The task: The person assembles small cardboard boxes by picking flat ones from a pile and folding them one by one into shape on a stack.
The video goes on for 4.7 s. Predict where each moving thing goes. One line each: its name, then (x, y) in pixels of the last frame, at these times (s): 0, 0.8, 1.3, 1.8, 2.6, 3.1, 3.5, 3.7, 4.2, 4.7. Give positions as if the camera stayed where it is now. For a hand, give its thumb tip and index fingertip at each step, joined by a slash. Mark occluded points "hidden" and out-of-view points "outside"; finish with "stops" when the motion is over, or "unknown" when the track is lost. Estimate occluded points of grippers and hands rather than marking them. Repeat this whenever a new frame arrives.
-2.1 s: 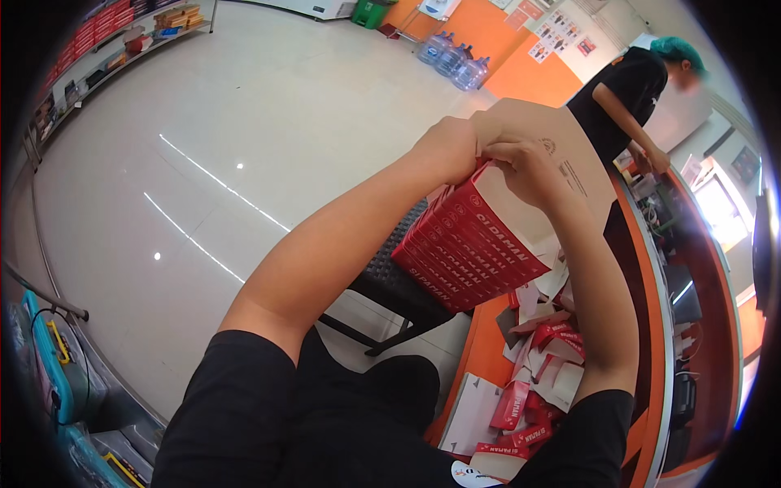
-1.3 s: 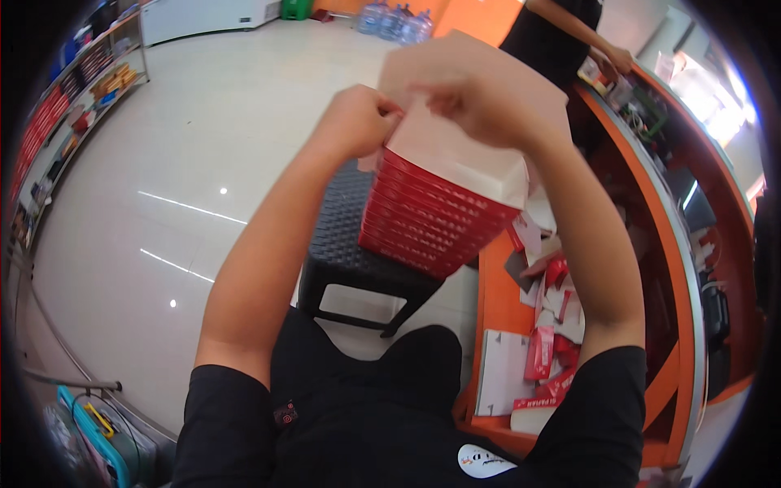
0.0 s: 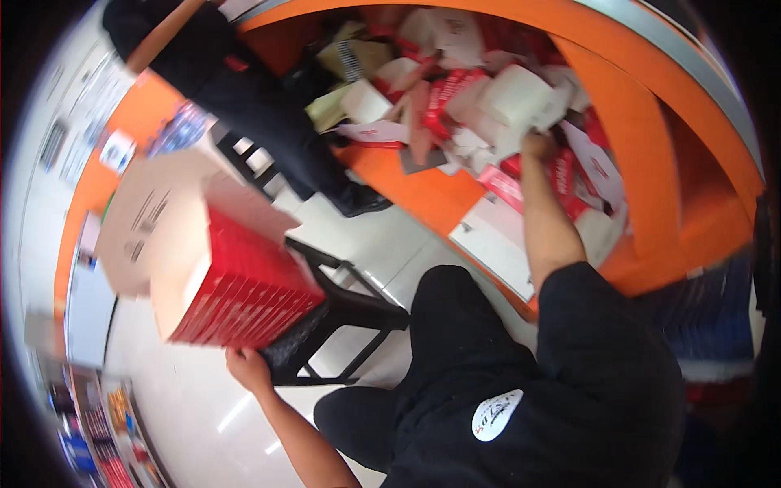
red Si Paman cardboard box: (519, 104) (380, 336) (377, 339) (271, 156) (178, 251) (181, 272) (194, 270) (194, 275) (193, 243) (203, 236)
red Si Paman cardboard box: hidden (424, 229) (477, 180) (439, 204) stops
left hand: (242, 345)/(238, 340) (387, 367)/(331, 306) (423, 374)/(320, 326) (149, 341)/(145, 333) (170, 298)/(178, 296) (170, 299)/(175, 296) (175, 307)/(177, 301) (175, 308)/(177, 305) (177, 286)/(175, 284) (166, 274)/(167, 273)
right hand: (532, 123)/(541, 132) (450, 228)/(448, 228) (468, 231)/(462, 205) (350, 296)/(347, 247) (200, 271)/(189, 260) (139, 328)/(128, 314) (162, 315)/(162, 310) (164, 318)/(167, 320) (152, 264)/(152, 268) (153, 260)/(152, 264)

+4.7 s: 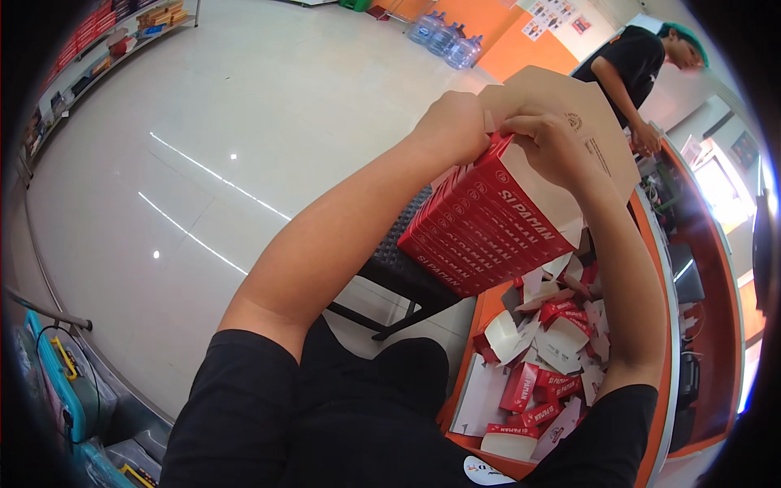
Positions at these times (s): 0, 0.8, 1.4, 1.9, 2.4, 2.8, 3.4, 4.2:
stack of nested red boxes: (470, 242) (470, 242) (470, 242) (470, 242) (464, 225) (432, 208) (456, 228) (466, 226)
red Si Paman cardboard box: (531, 195) (524, 193) (511, 193) (518, 187) (482, 158) (448, 131) (467, 154) (483, 158)
left hand: (481, 136)/(472, 132) (477, 133)/(469, 128) (483, 141)/(471, 134) (435, 122)/(450, 122) (396, 179)/(412, 156) (360, 218)/(360, 198) (400, 217)/(394, 175) (422, 256)/(394, 172)
right hand: (513, 137)/(505, 132) (504, 139)/(495, 132) (494, 149)/(485, 140) (578, 278)/(575, 261) (507, 261)/(496, 233) (470, 338)/(481, 330) (460, 274)/(483, 251) (476, 272)/(512, 256)

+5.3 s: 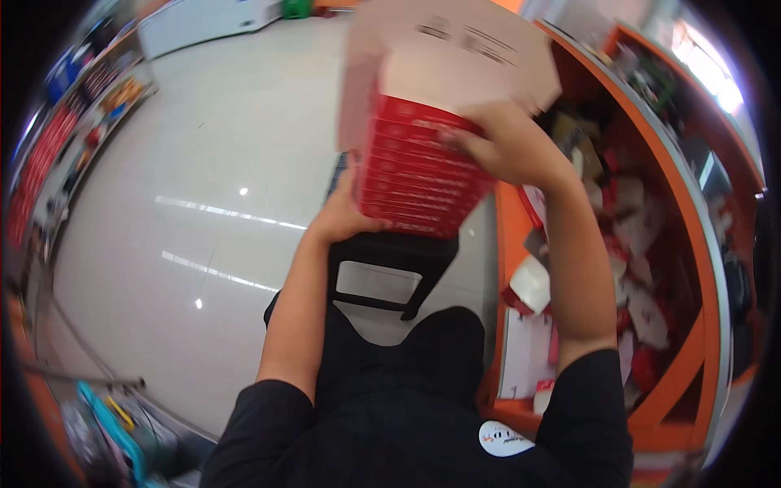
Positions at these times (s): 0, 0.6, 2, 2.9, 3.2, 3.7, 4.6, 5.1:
red Si Paman cardboard box: (437, 91) (397, 105) (447, 102) (447, 102) hidden hidden hidden hidden
red Si Paman cardboard box: (527, 287) (527, 287) (561, 255) (452, 73) (449, 87) (453, 93) (448, 87) (453, 86)
left hand: (387, 227)/(360, 157) (378, 226)/(381, 192) (508, 308)/(531, 202) (374, 84)/(362, 97) (376, 80)/(365, 91) (377, 90)/(360, 91) (386, 89)/(384, 81) (383, 81)/(412, 46)
right hand: (447, 138)/(453, 132) (494, 287)/(502, 272) (532, 328)/(535, 325) (493, 118)/(492, 115) (485, 119)/(482, 117) (424, 41)/(400, 43) (420, 33)/(403, 42) (420, 35)/(404, 48)

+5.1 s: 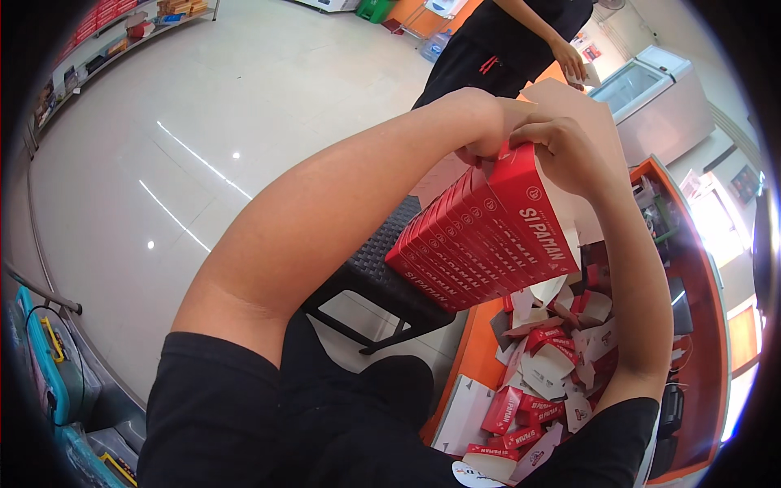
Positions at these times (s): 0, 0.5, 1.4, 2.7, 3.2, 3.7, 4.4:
red Si Paman cardboard box: (543, 207) (541, 210) (547, 229) (547, 229) (547, 229) hidden hidden
red Si Paman cardboard box: (502, 410) (502, 410) (502, 410) (670, 322) (567, 203) (564, 207) (556, 215)
left hand: (484, 163)/(518, 143) (488, 158)/(472, 151) (374, 190)/(377, 185) (499, 128)/(485, 125) (498, 145)/(474, 138) (498, 156)/(485, 151) (499, 174)/(486, 152)
right hand: (535, 144)/(517, 146) (524, 150)/(508, 148) (498, 316)/(500, 310) (642, 335)/(653, 307) (574, 236)/(568, 211) (537, 177)/(533, 155) (539, 154)/(526, 146)

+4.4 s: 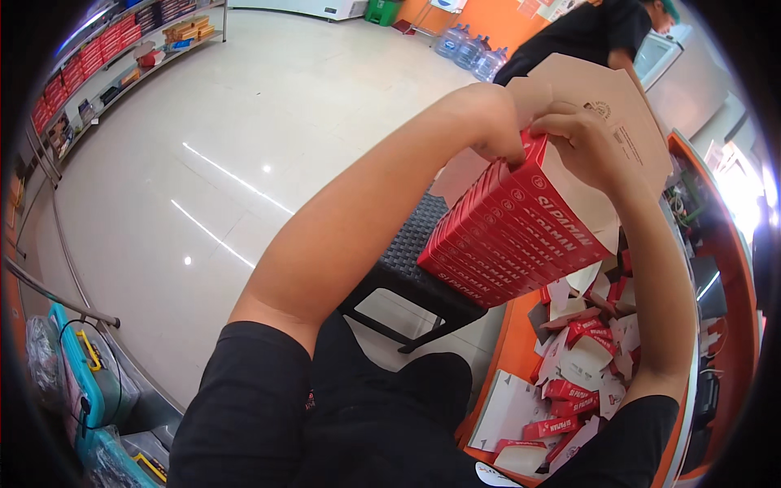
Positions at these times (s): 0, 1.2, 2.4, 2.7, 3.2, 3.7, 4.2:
red Si Paman cardboard box: (567, 195) (592, 223) (613, 227) (613, 227) hidden hidden hidden
red Si Paman cardboard box: (550, 428) (550, 428) (676, 228) (582, 175) (593, 165) (586, 185) (583, 190)
left hand: (508, 161)/(494, 140) (492, 102)/(502, 116) (525, 133)/(498, 126) (524, 137)/(498, 129) (529, 142)/(513, 139) (526, 150)/(514, 141) (527, 154)/(515, 134)
right hand: (545, 135)/(532, 130) (512, 359)/(518, 360) (635, 267)/(649, 241) (614, 230)/(605, 201) (585, 181)/(580, 122) (577, 183)/(556, 151) (555, 130)/(542, 125)

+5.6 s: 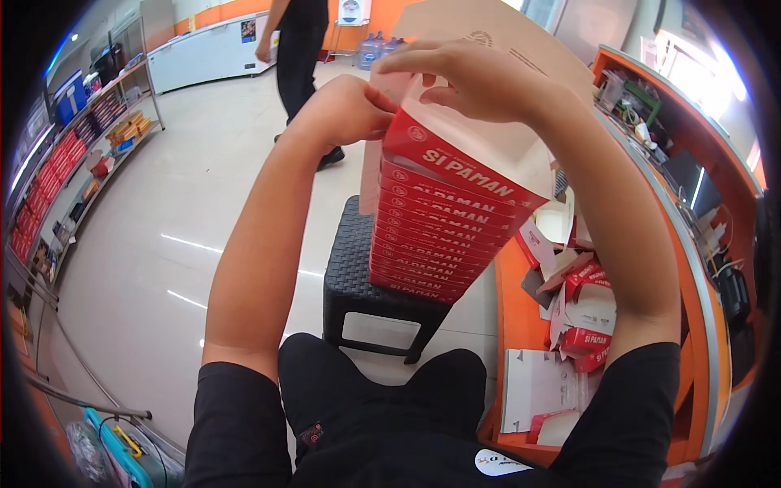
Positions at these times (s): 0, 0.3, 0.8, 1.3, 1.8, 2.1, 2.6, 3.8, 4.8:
red Si Paman cardboard box: (470, 149) (487, 155) (494, 149) (491, 153) (497, 155) (494, 158) (491, 162) (463, 160) (437, 126)
left hand: (392, 126)/(389, 120) (397, 126)/(388, 119) (406, 128)/(397, 117) (404, 128)/(395, 119) (411, 119)/(400, 115) (409, 129)/(401, 113) (409, 138)/(406, 115) (381, 129)/(374, 119) (340, 299)/(356, 264)
right hand: (432, 84)/(406, 73) (430, 95)/(418, 99) (441, 92)/(422, 101) (428, 89)/(405, 109) (427, 96)/(400, 101) (437, 121)/(410, 132) (433, 131)/(403, 149) (512, 88)/(498, 69) (501, 342)/(521, 338)

